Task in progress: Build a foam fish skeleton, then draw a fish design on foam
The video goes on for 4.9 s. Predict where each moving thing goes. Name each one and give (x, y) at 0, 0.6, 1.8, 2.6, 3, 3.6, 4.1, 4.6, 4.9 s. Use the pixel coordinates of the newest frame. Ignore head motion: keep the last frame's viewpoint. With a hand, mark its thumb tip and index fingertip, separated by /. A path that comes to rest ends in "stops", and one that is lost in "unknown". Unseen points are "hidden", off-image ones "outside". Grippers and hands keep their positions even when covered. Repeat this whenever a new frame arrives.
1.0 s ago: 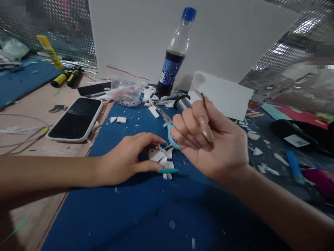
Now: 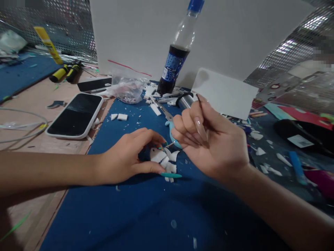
white foam fish skeleton: (165, 160) (167, 160) (163, 145) (158, 150) (158, 151) (156, 154) stops
left hand: (168, 171)/(163, 145) (166, 162)/(169, 145) (159, 143)/(154, 115) (156, 139)/(161, 127) (157, 140)/(156, 133) (157, 142)/(159, 135) stops
right hand: (198, 95)/(205, 126) (190, 95)/(189, 118) (161, 125)/(174, 140) (163, 129)/(168, 142) (162, 134)/(163, 143) (161, 137)/(167, 150) (158, 143)/(163, 152) (160, 147)/(167, 155) (162, 147)/(166, 155)

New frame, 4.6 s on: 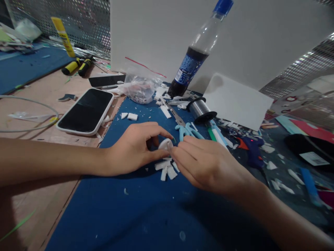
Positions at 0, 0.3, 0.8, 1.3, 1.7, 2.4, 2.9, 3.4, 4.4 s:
white foam fish skeleton: (166, 161) (167, 161) (167, 162) (168, 164) (168, 165) (167, 166) (167, 164) (167, 166) (166, 168)
left hand: (170, 147)/(171, 141) (169, 148)/(171, 142) (168, 149)/(170, 143) (173, 155)/(170, 146) (173, 155)/(172, 146) (174, 156)/(172, 142) (172, 153)/(172, 134) (164, 149)/(173, 127) (162, 144)/(170, 127)
right hand: (174, 154)/(179, 163) (176, 154)/(178, 162) (177, 144)/(181, 156) (175, 139)/(189, 153) (174, 146)/(180, 158) (177, 139)/(194, 161) (173, 142)/(192, 166) (170, 141)/(183, 167) (167, 144)/(177, 168)

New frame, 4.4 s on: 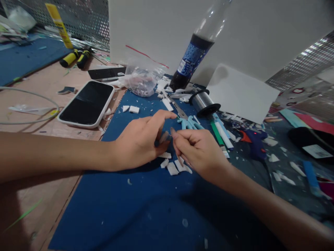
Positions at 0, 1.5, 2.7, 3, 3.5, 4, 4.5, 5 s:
white foam fish skeleton: (169, 160) (173, 163) (174, 167) (174, 166) (174, 165) (174, 167) (173, 167) (178, 158)
left hand: (165, 137)/(174, 118) (169, 139)/(174, 119) (175, 145)/(178, 124) (172, 143)/(176, 123) (175, 145)/(179, 126) (174, 147)/(180, 127) (173, 148)/(179, 126) (178, 139)/(178, 130)
right hand: (170, 136)/(181, 159) (173, 135)/(186, 156) (175, 136)/(190, 150) (176, 135)/(178, 143) (176, 134)/(179, 144) (176, 137)/(179, 147) (182, 139)/(177, 146) (179, 126)/(185, 137)

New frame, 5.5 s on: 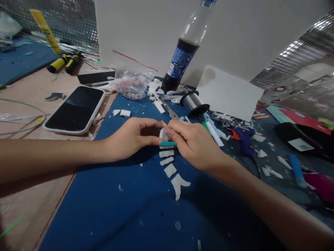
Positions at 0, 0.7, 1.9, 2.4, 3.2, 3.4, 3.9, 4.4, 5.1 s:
left hand: (167, 143)/(170, 133) (170, 138)/(169, 129) (171, 136)/(171, 123) (171, 138)/(171, 125) (172, 141)/(170, 128) (172, 141)/(169, 129) (170, 145)/(167, 133) (168, 146)/(166, 128) (169, 148)/(163, 124)
right hand: (167, 128)/(175, 140) (172, 127)/(174, 138) (171, 121)/(174, 131) (174, 124)/(177, 133) (177, 130)/(174, 139) (174, 129)/(173, 139) (180, 135)/(172, 142) (167, 127)/(172, 138) (160, 128)/(175, 148)

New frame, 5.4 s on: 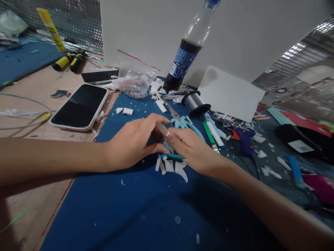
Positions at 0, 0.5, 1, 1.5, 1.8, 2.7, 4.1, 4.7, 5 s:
white foam fish skeleton: (168, 163) (169, 164) (171, 165) (173, 162) (171, 157) (168, 152) (165, 160) (160, 149) (160, 148)
short thin metal wire: hidden hidden hidden hidden (167, 132) (165, 114) hidden hidden (171, 127)
left hand: (172, 148)/(168, 128) (168, 139)/(157, 138) (165, 142)/(153, 142) (159, 126)/(153, 138) (164, 126)/(155, 138) (165, 121)/(163, 115) (171, 147)/(169, 149) (165, 132)/(165, 135) (164, 131)/(163, 134)
right hand: (160, 128)/(174, 149) (164, 123)/(166, 146) (161, 128)/(166, 150) (164, 122)/(165, 142) (165, 123)/(169, 139) (176, 114)/(182, 114) (169, 120)/(171, 116) (184, 135)/(193, 129) (188, 137)/(194, 132)

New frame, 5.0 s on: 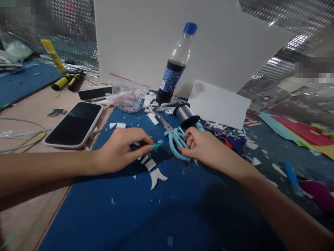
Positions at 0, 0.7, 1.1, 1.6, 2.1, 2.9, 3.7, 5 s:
light blue scissors: (172, 133) (186, 120) (172, 133) stops
short thin metal wire: (159, 141) (155, 130) hidden hidden hidden hidden hidden hidden
left hand: (153, 145)/(152, 148) (152, 137)/(152, 139) (152, 143)/(151, 143) (151, 142)/(151, 141) (151, 140)/(151, 141) (151, 141)/(149, 140) (151, 140)/(148, 141) (151, 137)/(151, 137)
right hand: (179, 148)/(185, 142) (183, 144)/(187, 131) (186, 140)/(187, 137) (184, 137)/(188, 136) (185, 136)/(188, 136) (188, 136)/(187, 137) (186, 140)/(188, 139) (188, 138)/(190, 141)

